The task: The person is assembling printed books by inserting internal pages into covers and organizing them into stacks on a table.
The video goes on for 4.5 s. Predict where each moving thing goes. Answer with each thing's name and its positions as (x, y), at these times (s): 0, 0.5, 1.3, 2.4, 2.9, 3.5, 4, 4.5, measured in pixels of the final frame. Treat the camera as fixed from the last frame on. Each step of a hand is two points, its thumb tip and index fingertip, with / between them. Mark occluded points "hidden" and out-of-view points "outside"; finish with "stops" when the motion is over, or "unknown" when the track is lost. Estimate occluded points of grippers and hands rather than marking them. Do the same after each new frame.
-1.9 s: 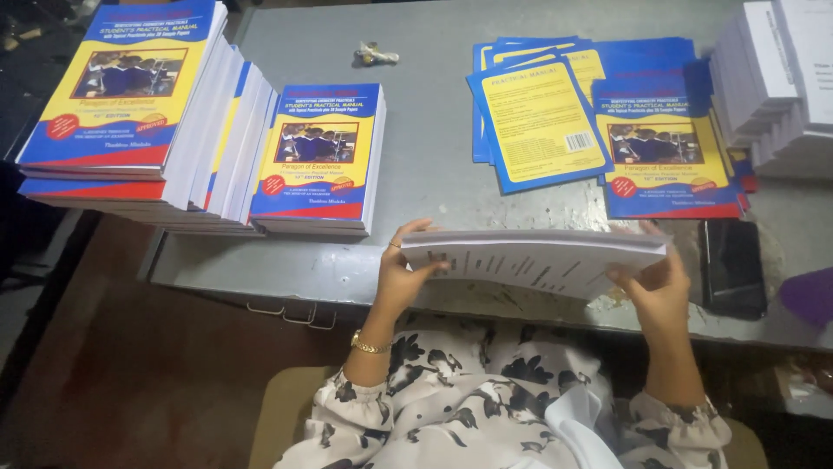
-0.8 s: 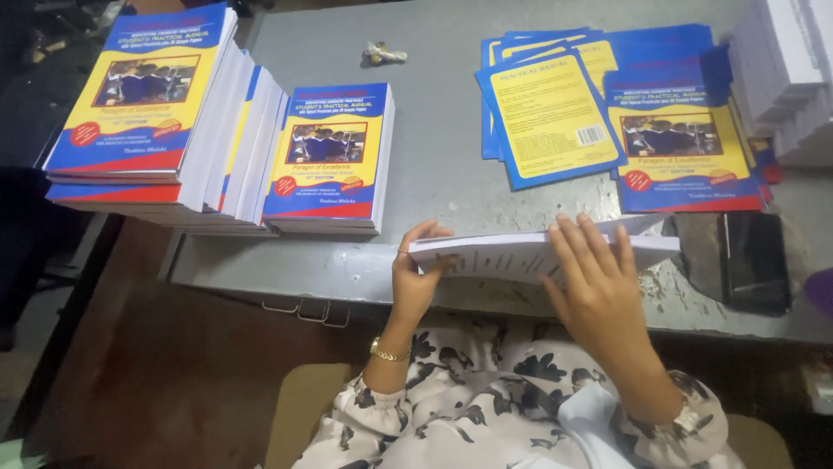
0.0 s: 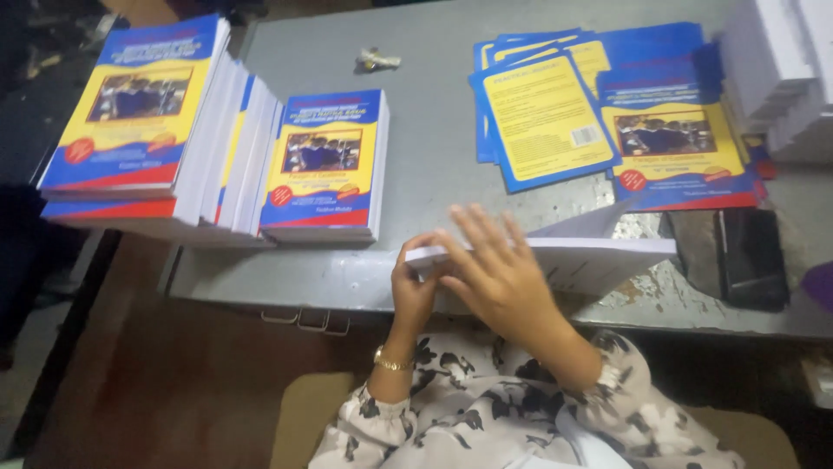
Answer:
white block of printed pages: (549, 261) (539, 254) (535, 257) (537, 256) (536, 256) (548, 266) (668, 161) outside
left hand: (450, 259)/(431, 234) (451, 260)/(430, 236) (450, 255)/(425, 229) (447, 257)/(438, 244) (435, 264)/(438, 261) (450, 293)/(460, 273) (546, 200)/(547, 179) (771, 17)/(767, 10)
right hand: (444, 276)/(435, 232) (688, 195)/(635, 176) (637, 253)/(620, 246) (576, 275)/(601, 244) (591, 279)/(596, 262) (625, 290)/(612, 268) (645, 259)/(650, 245) (632, 241)/(622, 232)

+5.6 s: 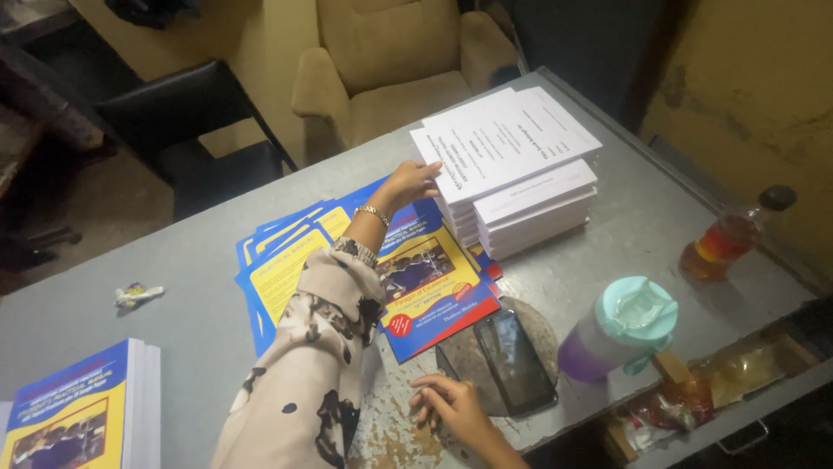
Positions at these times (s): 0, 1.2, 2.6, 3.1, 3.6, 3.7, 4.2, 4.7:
white block of printed pages: (510, 141) (373, 217) stops
blue and yellow manual book: (62, 436) (62, 436) (62, 436) (72, 450) outside outside (333, 447) (345, 440)
left hand: (442, 165)/(447, 173) outside/(255, 452) outside outside outside outside outside outside
right hand: (423, 391)/(412, 388) (347, 337)/(341, 312) outside/(327, 438) outside/(331, 453) outside outside (388, 468)/(394, 453) (414, 464)/(426, 436)

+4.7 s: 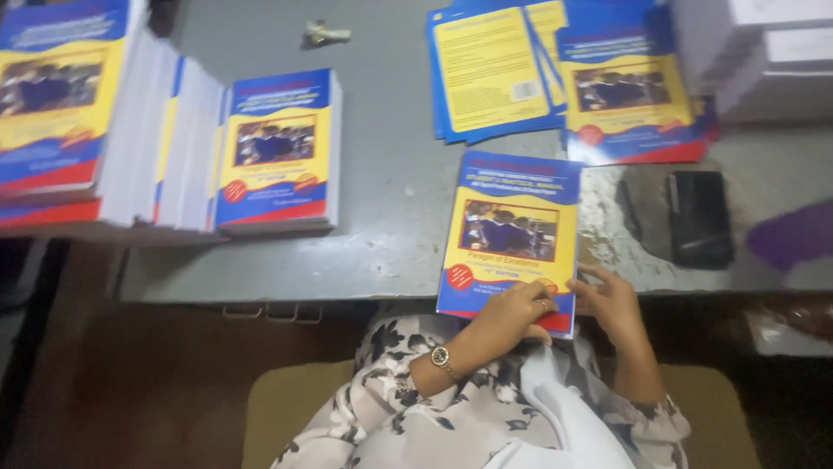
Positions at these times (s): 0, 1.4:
blue and yellow manual book: (509, 238) (526, 236)
left hand: (551, 343)/(554, 310) (526, 286)/(515, 289)
right hand: (563, 281)/(573, 267) (571, 284)/(592, 241)

